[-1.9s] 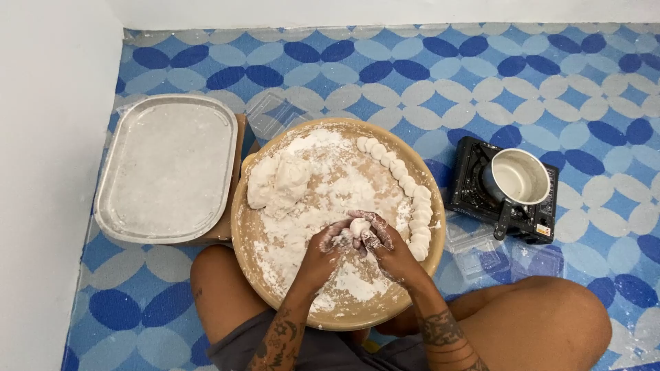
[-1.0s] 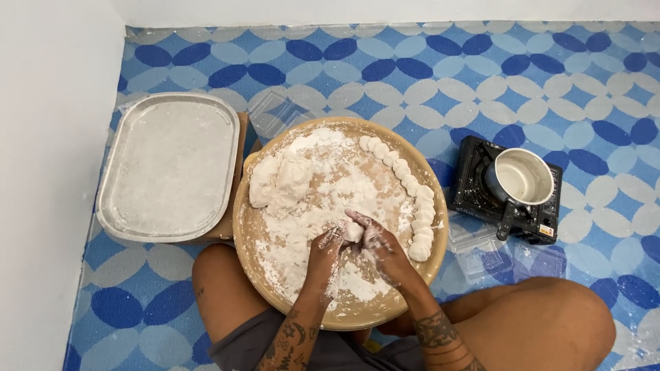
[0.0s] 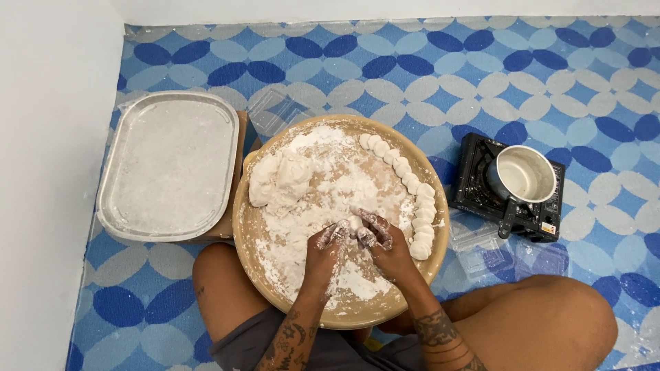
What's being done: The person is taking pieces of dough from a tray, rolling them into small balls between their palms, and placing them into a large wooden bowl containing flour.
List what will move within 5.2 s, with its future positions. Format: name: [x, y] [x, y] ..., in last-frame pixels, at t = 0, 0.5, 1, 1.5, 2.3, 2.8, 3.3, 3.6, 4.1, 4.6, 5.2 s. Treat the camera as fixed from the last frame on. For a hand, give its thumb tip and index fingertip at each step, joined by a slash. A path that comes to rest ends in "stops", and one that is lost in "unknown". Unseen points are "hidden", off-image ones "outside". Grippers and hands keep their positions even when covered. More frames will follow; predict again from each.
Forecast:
left hand: [340, 234]/[339, 230] [349, 246]/[349, 237] [335, 236]/[334, 230] [341, 258]/[343, 239] [348, 246]/[333, 234] [344, 244]/[352, 235] [344, 242]/[334, 231] [338, 231]/[339, 225] [347, 246]/[350, 236] [337, 238]/[337, 232] [338, 245]/[331, 230]
right hand: [364, 232]/[361, 212] [361, 234]/[358, 219] [363, 229]/[351, 215] [360, 236]/[356, 249] [358, 238]/[349, 232] [358, 238]/[353, 235] [357, 231]/[349, 227] [363, 233]/[360, 213] [367, 230]/[356, 229] [359, 238]/[360, 207] [367, 228]/[358, 222]

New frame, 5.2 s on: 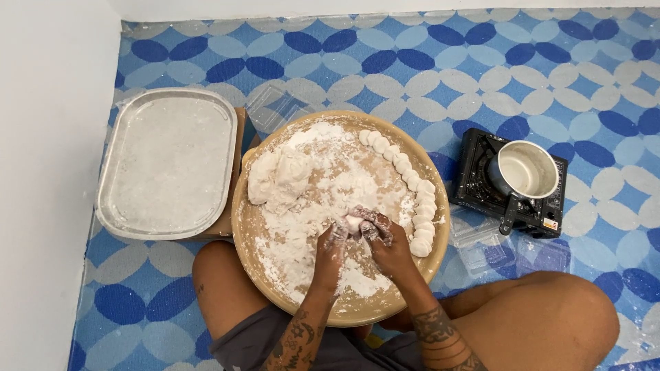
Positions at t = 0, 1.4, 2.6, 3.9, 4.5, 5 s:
left hand: [338, 241]/[330, 226] [335, 238]/[335, 229] [352, 239]/[353, 229] [344, 237]/[342, 222] [349, 237]/[351, 223] [345, 237]/[339, 232]
right hand: [365, 224]/[356, 219] [360, 226]/[350, 211] [364, 230]/[356, 210] [365, 240]/[363, 231] [366, 228]/[359, 204] [373, 233]/[371, 217]

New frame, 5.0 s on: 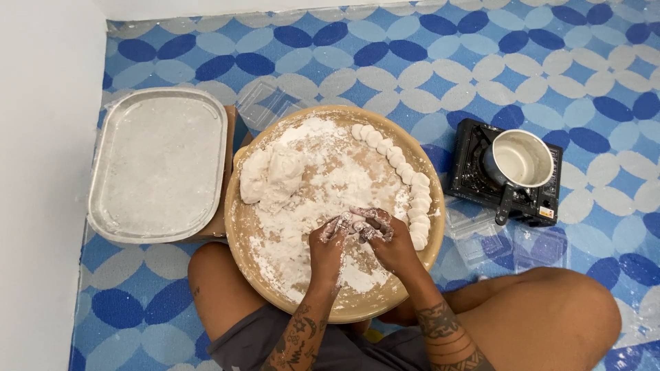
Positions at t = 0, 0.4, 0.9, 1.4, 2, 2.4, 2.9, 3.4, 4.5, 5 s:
small white dough ball: [356, 223] [397, 225] [401, 244] [412, 247] stops
small white dough ball: hidden hidden hidden hidden hidden hidden hidden [270, 212] [303, 220] [347, 230]
left hand: [338, 234]/[333, 229] [386, 230]/[389, 221] [390, 250]/[391, 247] [281, 216]/[258, 207] [274, 215]/[248, 204] [271, 213]/[251, 204] [273, 215]/[258, 205] [270, 217]/[257, 209] [306, 230]/[294, 214] [345, 244]/[341, 220]
right hand: [365, 229]/[363, 213] [413, 236]/[408, 213] [415, 244]/[414, 237] [325, 242]/[321, 233] [287, 213]/[289, 204] [280, 207]/[282, 200] [276, 204]/[281, 203] [268, 203]/[279, 206] [310, 220]/[309, 212] [359, 231]/[356, 236]

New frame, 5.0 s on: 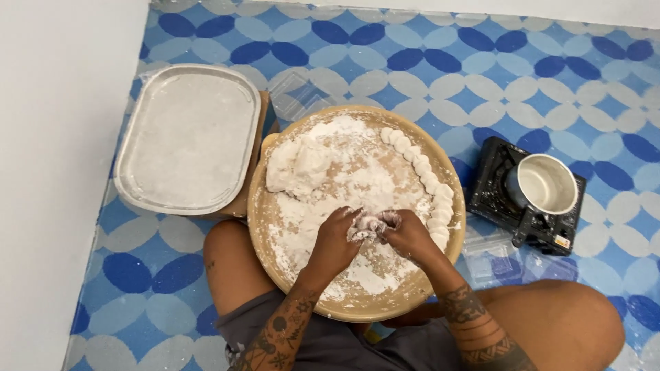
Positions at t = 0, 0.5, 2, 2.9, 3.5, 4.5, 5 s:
small white dough ball: [368, 225] [310, 221] [377, 224] [377, 228] [374, 228] stops
left hand: [366, 238]/[364, 214] [308, 229]/[305, 215] [375, 245]/[374, 218] [373, 245]/[370, 218] [366, 243]/[370, 215] [378, 244]/[375, 219] [372, 252]/[371, 219]
right hand: [379, 227]/[375, 232] [334, 224]/[333, 221] [398, 223]/[390, 225] [388, 227]/[387, 217] [385, 227]/[382, 216] [390, 242]/[384, 232] [382, 248]/[372, 240]

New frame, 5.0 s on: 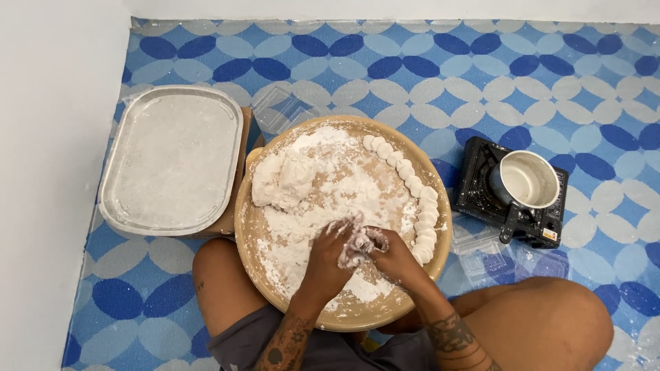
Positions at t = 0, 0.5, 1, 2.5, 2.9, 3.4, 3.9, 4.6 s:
left hand: [359, 259]/[357, 226] [355, 254]/[356, 233] [357, 249]/[343, 220] [361, 257]/[353, 229] [364, 256]/[358, 231] [365, 262]/[353, 234] [366, 258]/[354, 229] [367, 267]/[361, 236]
right hand: [369, 255]/[359, 248] [379, 244]/[375, 242] [370, 233]/[372, 224] [365, 238]/[365, 226] [361, 244]/[356, 234] [367, 235]/[360, 232] [379, 247]/[373, 238] [373, 245]/[368, 236]

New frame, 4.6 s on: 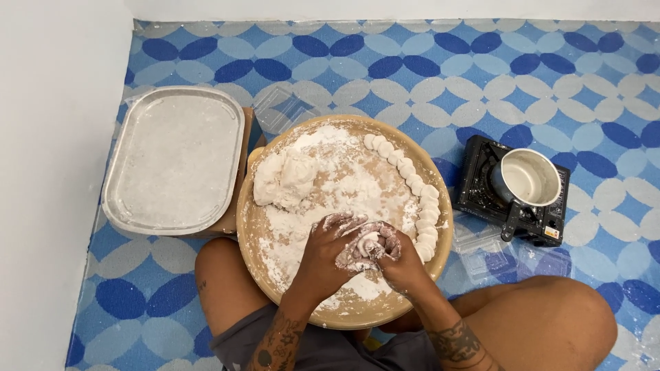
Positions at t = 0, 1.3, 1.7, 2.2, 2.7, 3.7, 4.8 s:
small white dough ball: [369, 243] [361, 240] [363, 245] [362, 233] [362, 234] [357, 230] [361, 234]
left hand: [369, 266]/[362, 236] [361, 251]/[354, 235] [365, 259]/[359, 234] [361, 257]/[350, 230] [359, 243]/[350, 221] [349, 242]/[352, 235] [343, 242]/[348, 235]
right hand: [375, 245]/[370, 235] [371, 240]/[368, 218] [367, 240]/[366, 216] [370, 240]/[367, 218] [377, 239]/[373, 223] [380, 255]/[377, 233] [374, 251]/[373, 222]

